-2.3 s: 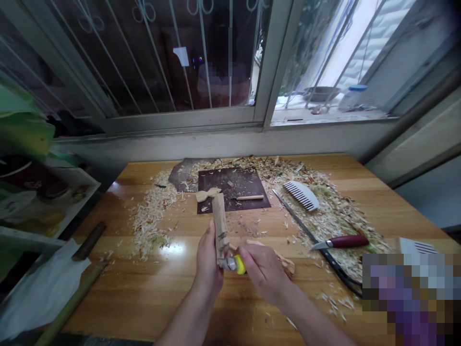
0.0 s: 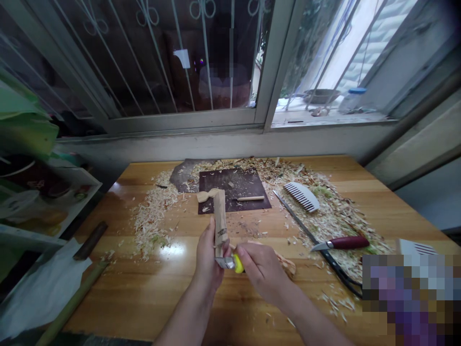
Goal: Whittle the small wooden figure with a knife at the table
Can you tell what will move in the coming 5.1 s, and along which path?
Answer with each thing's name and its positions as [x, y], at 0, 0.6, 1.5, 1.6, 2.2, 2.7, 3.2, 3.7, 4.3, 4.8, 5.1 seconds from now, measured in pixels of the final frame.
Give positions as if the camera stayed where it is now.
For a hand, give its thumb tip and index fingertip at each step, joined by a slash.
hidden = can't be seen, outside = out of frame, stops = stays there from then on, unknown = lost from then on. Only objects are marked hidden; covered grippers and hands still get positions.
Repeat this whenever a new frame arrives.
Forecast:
left hand: [214, 215]/[220, 238] [213, 221]/[221, 242] [213, 219]/[220, 241] [213, 220]/[221, 242] [226, 224]/[224, 242] [221, 220]/[224, 243] [229, 229]/[226, 242] [226, 228]/[222, 243] [223, 221]/[224, 243] [217, 219]/[223, 241] [212, 219]/[220, 242]

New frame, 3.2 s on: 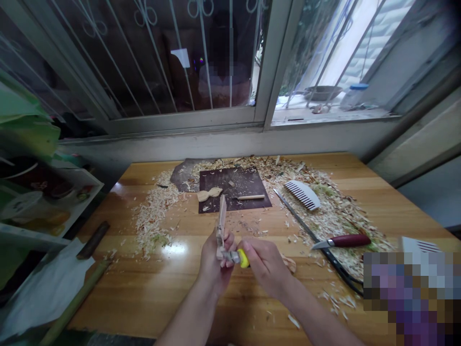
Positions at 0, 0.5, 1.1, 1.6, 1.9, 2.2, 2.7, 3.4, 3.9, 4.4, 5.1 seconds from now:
left hand: [229, 228]/[226, 240] [225, 226]/[222, 241] [222, 220]/[224, 242] [216, 218]/[223, 240] [211, 217]/[220, 240] [217, 219]/[226, 240] [217, 216]/[223, 240] [220, 216]/[223, 240] [213, 217]/[222, 235] [217, 220]/[223, 238] [220, 218]/[224, 237]

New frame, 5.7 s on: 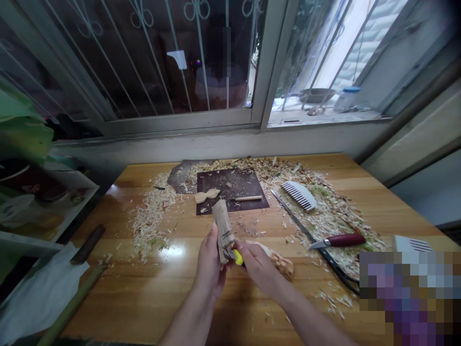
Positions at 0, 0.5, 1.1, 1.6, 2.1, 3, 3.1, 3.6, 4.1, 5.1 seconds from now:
flat notched wooden block: [223, 229] [220, 225] [220, 223] [221, 228] [215, 227] [205, 218] [202, 214] [204, 215] [210, 218] [223, 225]
yellow and black utility knife: [241, 259] [245, 263] [241, 265] [240, 259] [241, 266] [249, 255] [256, 250] [255, 252] [247, 253] [239, 261]
left hand: [222, 222]/[227, 243] [215, 218]/[222, 238] [215, 220]/[221, 237] [215, 222]/[223, 240] [215, 217]/[218, 241] [206, 221]/[211, 234] [205, 222]/[211, 233] [206, 223]/[213, 233] [204, 218]/[213, 230] [220, 223]/[221, 239]
right hand: [234, 242]/[236, 265] [238, 245]/[248, 266] [239, 248]/[241, 267] [238, 245]/[236, 263] [237, 247]/[233, 268] [247, 235]/[248, 259] [255, 227]/[246, 254] [253, 225]/[240, 250] [244, 236]/[244, 258] [236, 245]/[237, 268]

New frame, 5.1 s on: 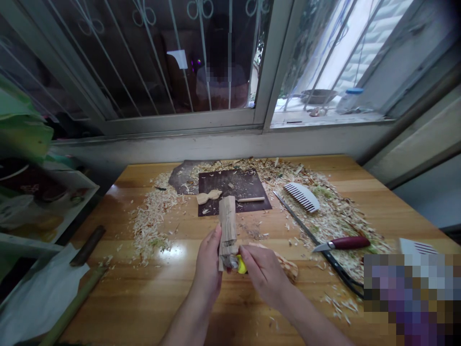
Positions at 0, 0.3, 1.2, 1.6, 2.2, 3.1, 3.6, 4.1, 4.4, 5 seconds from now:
flat notched wooden block: [228, 228] [224, 226] [223, 226] [224, 226] [225, 229] [222, 228] [220, 229] [220, 223] [214, 227] [214, 230]
yellow and black utility knife: [243, 265] [244, 272] [245, 275] [250, 272] [251, 272] [250, 274] [244, 264] [247, 268] [245, 267] [247, 258]
left hand: [225, 226]/[225, 243] [222, 224]/[223, 239] [219, 222]/[222, 241] [220, 223]/[223, 240] [222, 223]/[220, 239] [221, 223]/[221, 238] [217, 225]/[217, 238] [215, 221]/[221, 238] [216, 224]/[218, 240] [211, 223]/[215, 239]
right hand: [240, 249]/[241, 272] [238, 253]/[241, 274] [237, 254]/[236, 276] [239, 252]/[244, 276] [242, 253]/[249, 275] [239, 254]/[253, 275] [239, 249]/[239, 267] [235, 242]/[235, 275] [238, 245]/[242, 272] [244, 241]/[247, 260]

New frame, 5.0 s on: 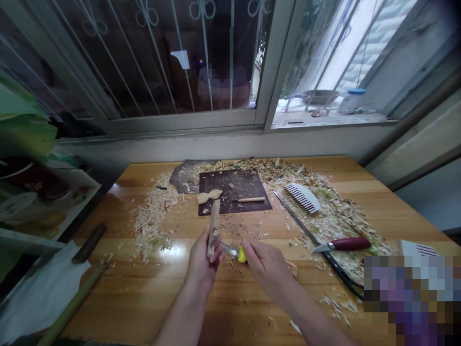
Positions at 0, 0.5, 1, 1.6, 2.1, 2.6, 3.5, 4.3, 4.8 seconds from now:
flat notched wooden block: [214, 229] [199, 230] [206, 234] [212, 238] [221, 233] [228, 229] [227, 229] [233, 232] [233, 232]
yellow and black utility knife: [245, 255] [274, 239] [283, 244] stops
small wooden-handled chisel: hidden [234, 251] [234, 251] [242, 237] [248, 216] [243, 208] [236, 203] stops
left hand: [211, 222]/[215, 238] [199, 225]/[198, 238] [205, 229]/[205, 242] [214, 230]/[207, 242] unknown
right hand: [243, 240]/[246, 259] [264, 235]/[266, 231] [243, 247]/[241, 238] [240, 240]/[232, 232] [239, 219]/[237, 221] [232, 211]/[233, 213] [229, 205]/[232, 208] stops

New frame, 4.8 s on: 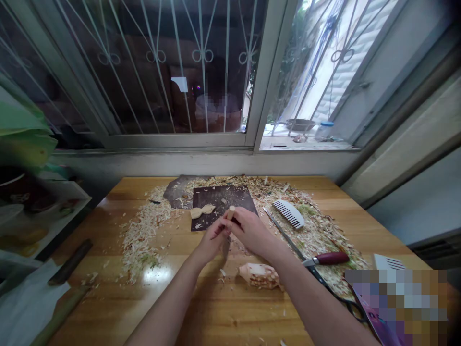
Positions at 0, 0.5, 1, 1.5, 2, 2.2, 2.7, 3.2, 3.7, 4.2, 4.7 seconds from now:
small wooden-handled chisel: [229, 215] [228, 218] [222, 219] [225, 218] [226, 224] [227, 217] [222, 216] [223, 224] [225, 215] [220, 214] [216, 212]
chunky textured wood carving: [259, 275] [259, 275] [260, 273] [261, 265] [230, 208] [253, 176] [253, 181] [226, 202] [256, 166] [231, 205] [262, 207]
right hand: [225, 220]/[227, 225] [228, 226]/[228, 214] [270, 283]/[262, 264] [269, 276]/[262, 258] [234, 216]/[229, 182] [236, 206]/[239, 166] [237, 202]/[242, 163] [223, 209]/[216, 180] [234, 195]/[235, 159] [227, 210]/[221, 185] [258, 217]/[260, 195]

